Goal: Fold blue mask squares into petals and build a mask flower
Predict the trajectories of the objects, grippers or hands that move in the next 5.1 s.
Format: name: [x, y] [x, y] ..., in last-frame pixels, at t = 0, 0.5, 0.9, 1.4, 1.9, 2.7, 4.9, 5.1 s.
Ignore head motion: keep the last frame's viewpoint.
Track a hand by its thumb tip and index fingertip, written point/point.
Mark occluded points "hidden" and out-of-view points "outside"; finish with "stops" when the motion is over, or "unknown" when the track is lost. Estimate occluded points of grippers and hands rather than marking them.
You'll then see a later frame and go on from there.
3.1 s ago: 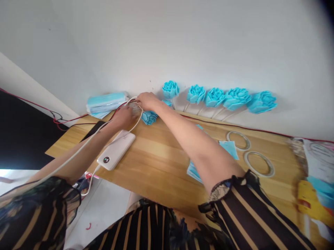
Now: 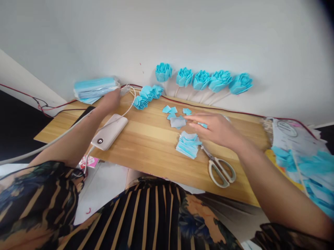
bundle of thin white strips: [124, 90] [122, 92] [121, 94] [171, 110] [169, 110] [167, 110] [162, 118] [168, 115]
right hand: [191, 124]/[180, 119] [174, 125]/[166, 122] [181, 128]/[173, 125] [166, 113]/[162, 99] [162, 109]/[156, 102] [162, 103]/[162, 93] [157, 119]/[153, 119] [162, 114]/[158, 118]

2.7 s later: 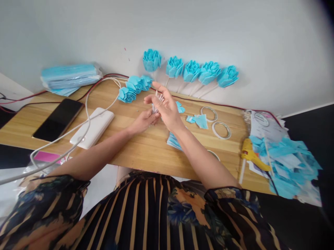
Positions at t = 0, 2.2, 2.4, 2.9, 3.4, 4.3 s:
bundle of thin white strips: [157, 103] [152, 112] [158, 108] [160, 108] [159, 110] [158, 111]
left hand: [162, 113]/[156, 119] [162, 118]/[157, 119] [163, 119]/[159, 116] [161, 122]/[158, 124] [160, 123]/[157, 122] [160, 114]/[158, 123]
right hand: [151, 96]/[151, 84] [146, 113]/[142, 113] [151, 107]/[147, 112] [156, 105]/[150, 107] [154, 108]/[151, 111] [162, 110]/[156, 98]

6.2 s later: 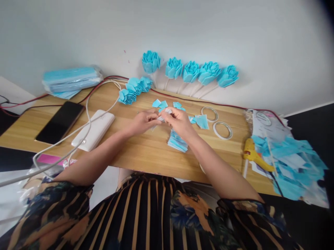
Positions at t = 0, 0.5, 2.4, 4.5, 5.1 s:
bundle of thin white strips: [162, 117] [162, 122] [66, 76] [110, 92] [110, 92]
white cable: [118, 96] [118, 96] [107, 94] [130, 110] [137, 114]
white power bank: [93, 130] [93, 130] [93, 130] [93, 130] [103, 131]
left hand: [161, 122]/[157, 126] [157, 122]/[152, 136] [62, 82]/[71, 88] [91, 105]/[92, 100] [111, 131]/[103, 112]
right hand: [160, 112]/[159, 116] [163, 112]/[158, 120] [101, 104]/[107, 94] [121, 123]/[124, 120] [132, 124]/[132, 121]

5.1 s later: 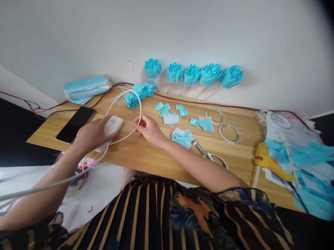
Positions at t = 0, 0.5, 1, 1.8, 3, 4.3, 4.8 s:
white-handled scissors: [208, 156] [208, 156] [208, 156] [219, 157] [232, 151] stops
right hand: [135, 126]/[135, 123] [135, 120]/[134, 117] [200, 140]/[194, 145] [225, 168]/[222, 156] [186, 127]/[182, 126] [223, 122]/[220, 117] [214, 124]/[210, 114]

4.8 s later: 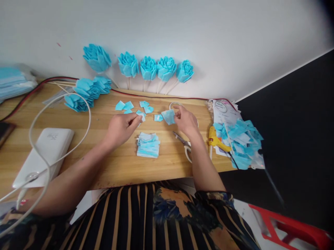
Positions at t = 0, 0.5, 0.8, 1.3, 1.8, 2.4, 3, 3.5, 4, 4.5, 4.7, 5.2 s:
blue and white mask square: [169, 117] [146, 115] [146, 115] [149, 115] [148, 112] [145, 114] [143, 112] [144, 113] [144, 113] [144, 113] [145, 113] [148, 111]
left hand: [141, 117]/[136, 128] [145, 116]/[142, 122] [144, 117]/[142, 122] [144, 116]/[143, 123] [147, 119]/[147, 119] [138, 107]/[142, 113] [137, 114]/[134, 108] [138, 114]/[135, 109] [139, 116]/[135, 111] [140, 117]/[132, 106] [142, 117]/[133, 104] [147, 122]/[139, 102]
right hand: [177, 117]/[172, 107] [153, 116]/[151, 103] [161, 108]/[152, 115] [156, 113]/[156, 117] [152, 117]/[151, 119] [149, 119]/[147, 121] [160, 115]/[156, 108] [154, 120]/[151, 119] [153, 118]/[152, 119] [154, 116]/[155, 118] [154, 115]/[158, 114] [156, 114]/[158, 106]

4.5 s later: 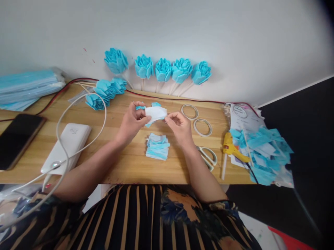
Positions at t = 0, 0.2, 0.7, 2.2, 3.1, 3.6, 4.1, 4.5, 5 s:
blue and white mask square: [156, 115] [156, 115] [160, 113] [159, 118] [158, 123] [165, 125] [164, 127] [160, 130] [153, 115]
left hand: [152, 118]/[144, 107] [153, 118]/[145, 106] [158, 124]/[152, 103] [159, 122]/[155, 126] [158, 124]/[153, 128] [162, 127]/[161, 125] [163, 133]/[156, 136] [161, 129]/[157, 131] [151, 113]/[148, 115]
right hand: [165, 118]/[166, 120] [166, 117]/[169, 116] [168, 116]/[170, 108] [158, 125]/[160, 108] [162, 121]/[159, 112] [166, 120]/[166, 108] [164, 120]/[163, 109] [161, 122]/[161, 111] [167, 117]/[164, 107]

